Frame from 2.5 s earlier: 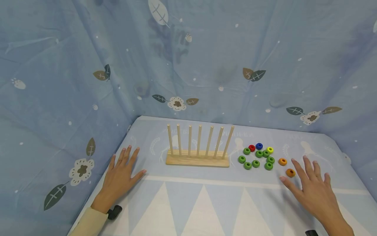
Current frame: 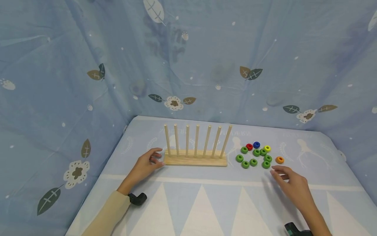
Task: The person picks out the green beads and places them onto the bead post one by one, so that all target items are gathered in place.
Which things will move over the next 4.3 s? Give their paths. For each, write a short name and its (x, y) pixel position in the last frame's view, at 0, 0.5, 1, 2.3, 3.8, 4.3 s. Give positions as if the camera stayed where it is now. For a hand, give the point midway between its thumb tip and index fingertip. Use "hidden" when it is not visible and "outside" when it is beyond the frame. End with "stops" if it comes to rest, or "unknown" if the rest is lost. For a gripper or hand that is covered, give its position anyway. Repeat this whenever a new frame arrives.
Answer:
right hand: (271, 171) (268, 170) (269, 168) (265, 165) (267, 163) (268, 163)

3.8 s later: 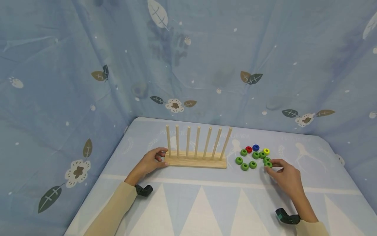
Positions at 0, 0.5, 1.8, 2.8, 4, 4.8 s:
green wooden bead: (269, 165) (269, 164) (265, 159) (261, 155) (254, 150) (251, 146)
right hand: (267, 166) (267, 165) (264, 160) (257, 155) (252, 151) (248, 147)

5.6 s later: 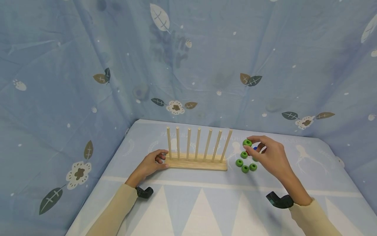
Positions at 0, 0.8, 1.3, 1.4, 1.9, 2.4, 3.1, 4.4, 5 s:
green wooden bead: (247, 143) (244, 139) (242, 135) (241, 135) (239, 132) (236, 130) (234, 128) (221, 160) (221, 160)
right hand: (245, 144) (242, 139) (240, 136) (239, 136) (237, 133) (235, 132) (232, 130) (235, 135) (241, 141)

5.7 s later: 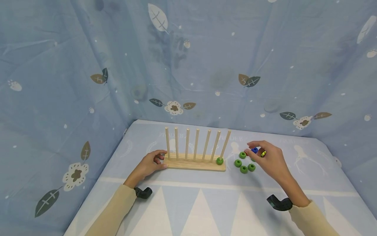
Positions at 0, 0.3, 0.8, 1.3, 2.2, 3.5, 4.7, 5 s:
right hand: (246, 150) (247, 153) (249, 159) (251, 164) (251, 167) (250, 168) (251, 166) (251, 165)

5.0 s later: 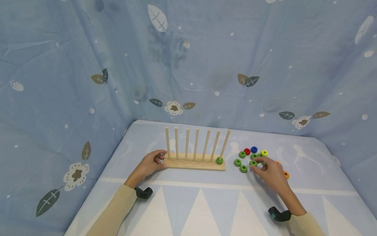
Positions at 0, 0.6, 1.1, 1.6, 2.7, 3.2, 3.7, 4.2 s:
green wooden bead: (253, 164) (252, 162) (251, 160) (251, 159) (249, 155) (248, 153) (246, 151) (245, 149)
right hand: (251, 165) (250, 163) (250, 162) (249, 159) (247, 156) (245, 154) (243, 152) (242, 150)

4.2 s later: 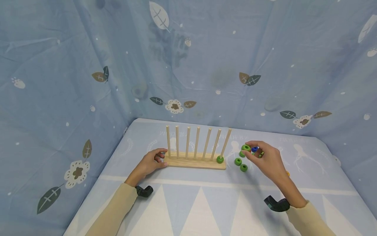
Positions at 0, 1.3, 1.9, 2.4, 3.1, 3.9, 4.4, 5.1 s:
green wooden bead: (246, 148) (244, 140) (241, 135) (239, 132) (235, 129) (232, 127) (231, 128) (222, 154)
right hand: (243, 149) (242, 141) (239, 137) (237, 134) (233, 131) (230, 129) stops

